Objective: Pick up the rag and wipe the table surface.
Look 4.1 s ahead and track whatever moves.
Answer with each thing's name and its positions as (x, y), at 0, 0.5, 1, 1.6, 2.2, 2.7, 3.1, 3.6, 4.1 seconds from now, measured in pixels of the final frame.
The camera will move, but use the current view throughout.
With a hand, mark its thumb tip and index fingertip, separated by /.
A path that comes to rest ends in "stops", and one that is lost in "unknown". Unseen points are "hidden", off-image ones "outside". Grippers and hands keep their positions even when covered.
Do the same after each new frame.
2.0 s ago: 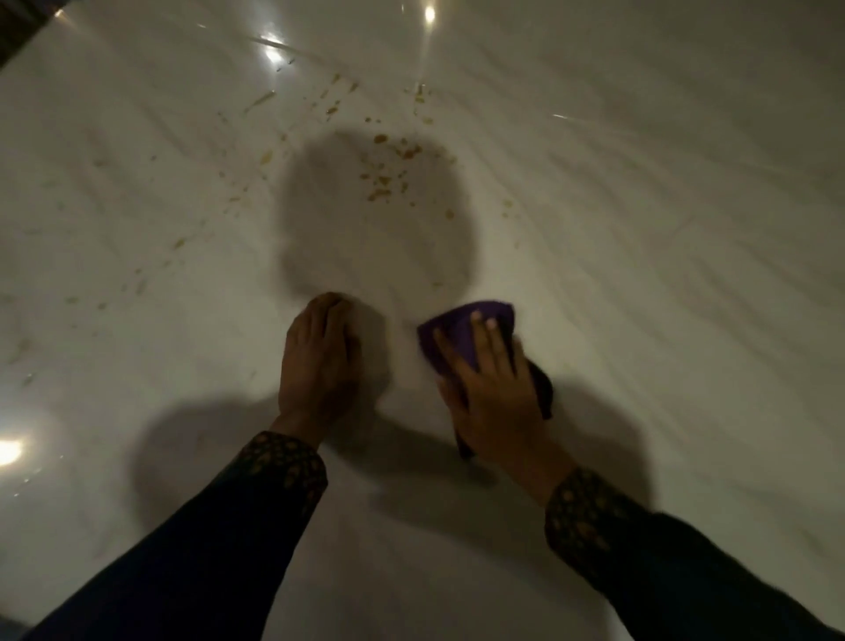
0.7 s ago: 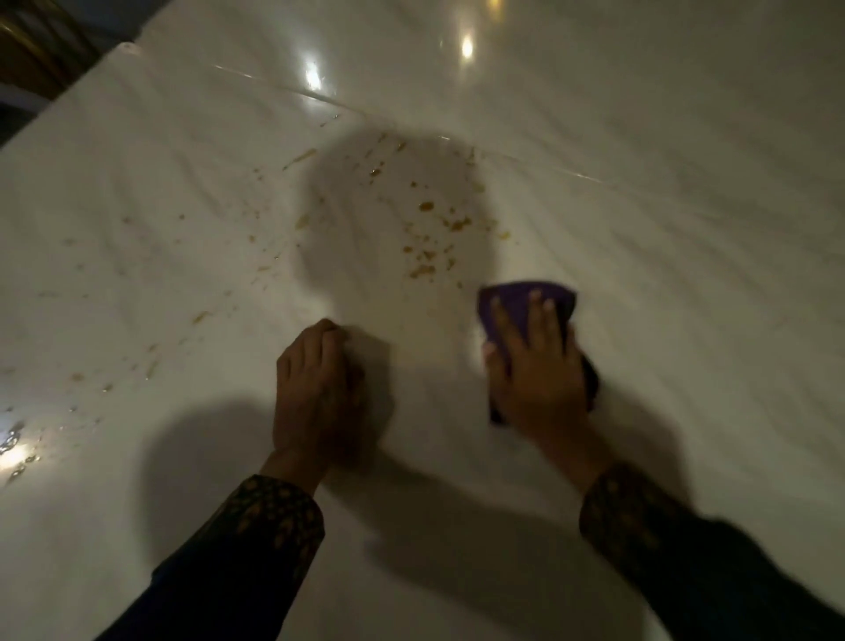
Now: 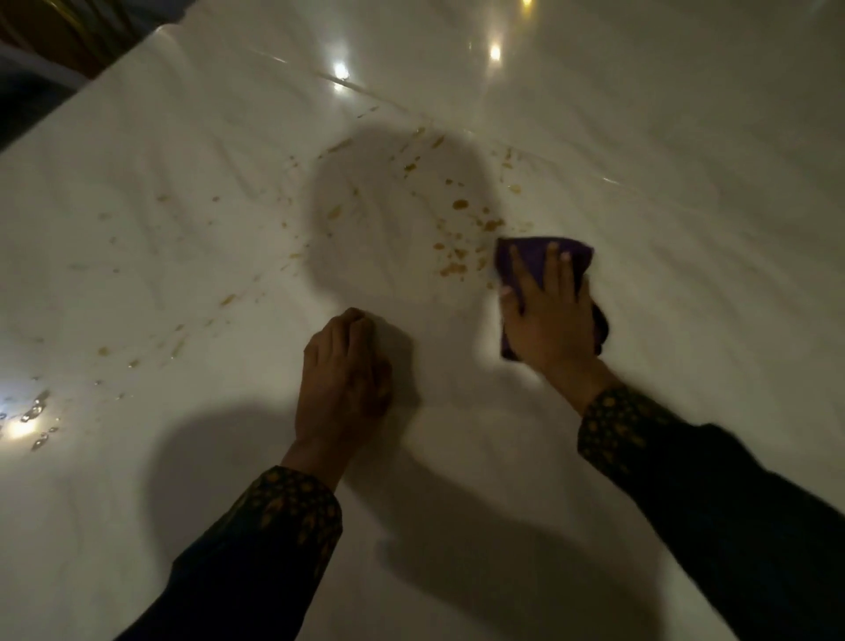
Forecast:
purple rag: (548, 293) (583, 273) (514, 236) (491, 232) (468, 339) (451, 377) (545, 318) (487, 320) (383, 448)
left hand: (378, 362)/(367, 328) (358, 301)/(343, 264) (357, 302)/(345, 262) (356, 298)/(347, 259) (354, 302)/(343, 259) (355, 302)/(343, 262) (354, 306)/(343, 272) (360, 303)/(351, 263) (252, 425)/(263, 377)
right hand: (507, 289)/(519, 254) (551, 268)/(558, 231) (491, 238)/(484, 202) (467, 237)/(457, 206) (449, 359)/(426, 324) (418, 391)/(407, 349) (502, 314)/(511, 276) (451, 309)/(471, 275) (343, 449)/(360, 400)

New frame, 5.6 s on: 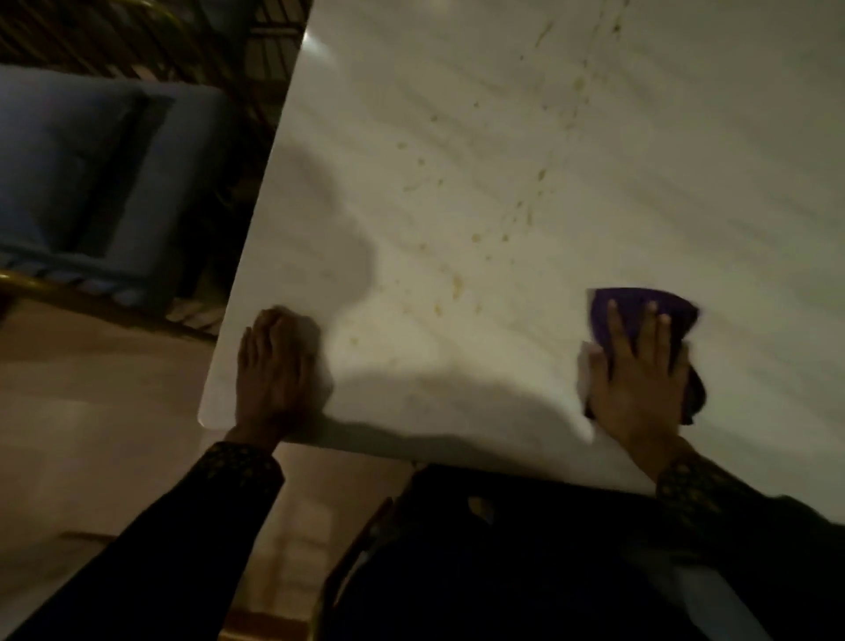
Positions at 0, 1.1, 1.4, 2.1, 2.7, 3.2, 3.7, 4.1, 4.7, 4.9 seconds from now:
purple rag: (644, 350) (480, 362) (304, 349) (258, 362) (398, 321) (557, 301) (413, 251) (488, 211) (366, 233) (338, 179)
left hand: (310, 359)/(288, 324) (259, 299)/(275, 280) (265, 259)/(287, 243) (278, 260)/(304, 221) (294, 204)/(315, 188) (331, 148)/(344, 124) (334, 146)/(346, 122) (333, 148)/(346, 126) (320, 126)/(341, 127) (348, 87)/(368, 82)
right hand: (597, 350)/(617, 313) (454, 347)/(486, 321) (273, 339)/(298, 304) (222, 361)/(253, 325) (369, 303)/(408, 282) (526, 278)/(571, 265) (388, 245)/(412, 219) (455, 192)/(492, 180) (346, 209)/(388, 194) (314, 157)/(353, 138)

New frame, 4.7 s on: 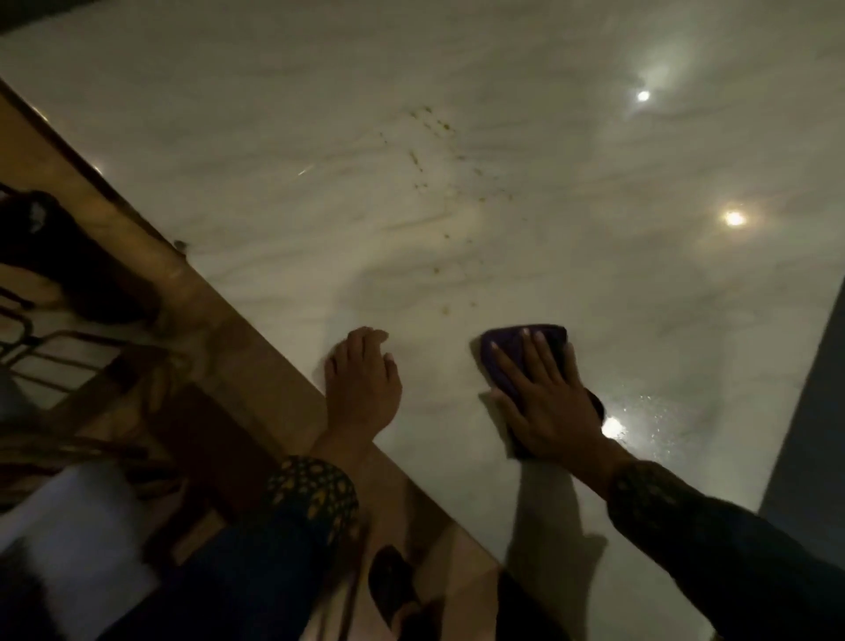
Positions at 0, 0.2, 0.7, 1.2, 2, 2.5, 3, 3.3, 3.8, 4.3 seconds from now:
purple rag: (539, 383) (462, 375) (431, 317) (554, 230) (474, 241) (532, 211) (400, 224) (529, 191) (466, 199) (399, 179)
left hand: (386, 357)/(382, 342) (356, 309)/(360, 290) (351, 280)/(345, 260) (349, 278)/(345, 257) (351, 280)/(346, 259) (297, 202)/(288, 189) (298, 201)/(291, 190) (298, 203)/(289, 189) (320, 153)/(306, 140) (321, 147)/(308, 136)
right hand: (498, 387)/(501, 343) (418, 383)/(426, 336) (398, 319)/(400, 283) (520, 228)/(535, 204) (441, 241)/(454, 215) (503, 204)/(520, 185) (378, 228)/(379, 199) (500, 184)/(522, 167) (445, 193)/(455, 172) (373, 182)/(380, 157)

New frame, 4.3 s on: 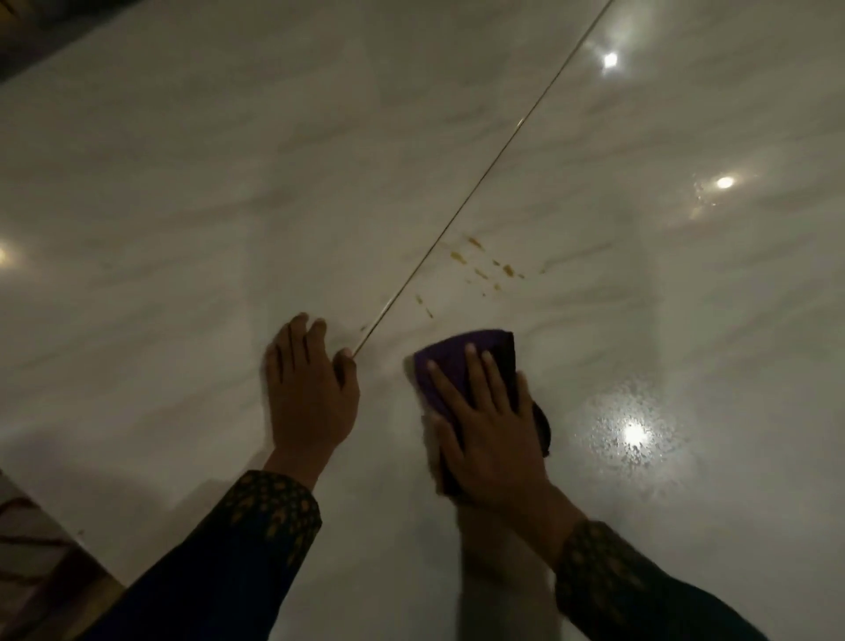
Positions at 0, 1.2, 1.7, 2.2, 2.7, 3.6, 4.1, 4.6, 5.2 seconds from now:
purple rag: (478, 403) (451, 353) (392, 330) (529, 372) (567, 411) (579, 635) (477, 474) (353, 546) (361, 573)
left hand: (341, 350)/(315, 326) (339, 349)/(316, 324) (321, 348)/(311, 324) (322, 351)/(314, 332) (419, 443)/(400, 391) (391, 556)/(356, 502) (336, 576)/(342, 512) (317, 530)/(311, 467) (359, 498)/(359, 486)
right hand: (439, 414)/(439, 363) (426, 366)/(415, 326) (361, 343)/(354, 306) (492, 377)/(498, 329) (533, 408)/(543, 361) outside/(527, 575) (424, 477)/(447, 416) (406, 539)/(463, 510) (382, 583)/(372, 569)

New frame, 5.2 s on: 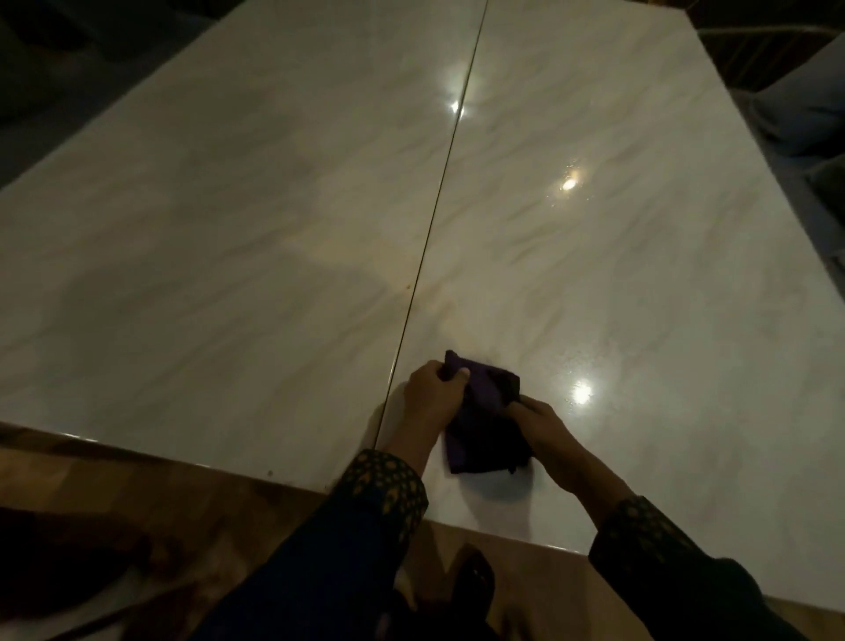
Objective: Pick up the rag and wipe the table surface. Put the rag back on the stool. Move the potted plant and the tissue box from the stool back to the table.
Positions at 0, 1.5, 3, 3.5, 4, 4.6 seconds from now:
purple rag: (483, 415) outside outside outside outside outside
left hand: (466, 367)/(456, 372) outside outside outside outside outside
right hand: (501, 410)/(490, 408) outside outside outside outside outside

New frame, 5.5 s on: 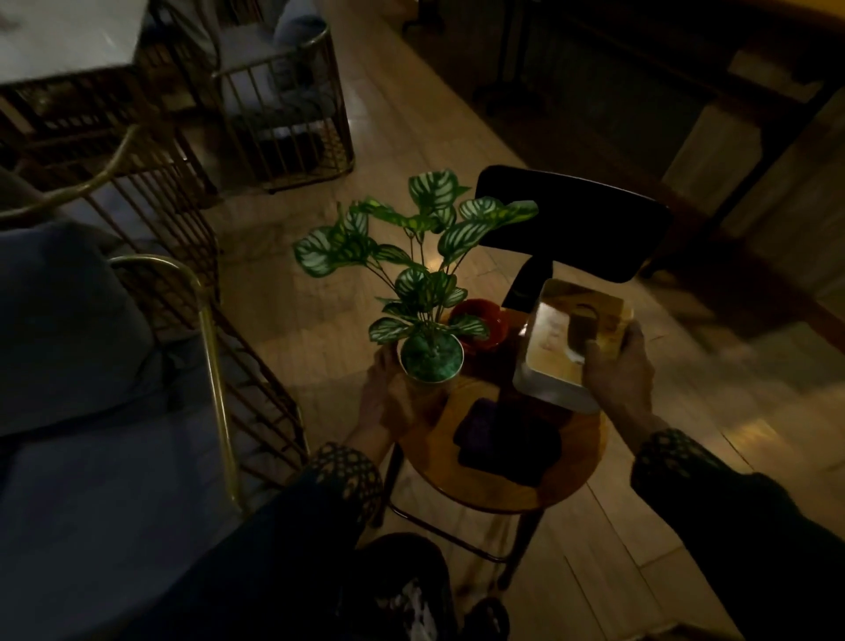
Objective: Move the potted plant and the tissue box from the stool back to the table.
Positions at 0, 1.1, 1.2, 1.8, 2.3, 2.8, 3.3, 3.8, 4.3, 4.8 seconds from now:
leafy plant in a white pot: (425, 307) (48, 552) outside hidden hidden hidden hidden hidden hidden hidden
white tissue box with wooden lid: (573, 344) (315, 462) (262, 527) hidden hidden hidden hidden hidden hidden hidden
left hand: (456, 387)/(401, 342) (197, 589)/(85, 582) outside unknown
right hand: (586, 340)/(617, 318) (328, 451)/(324, 424) (271, 519)/(266, 470) unknown

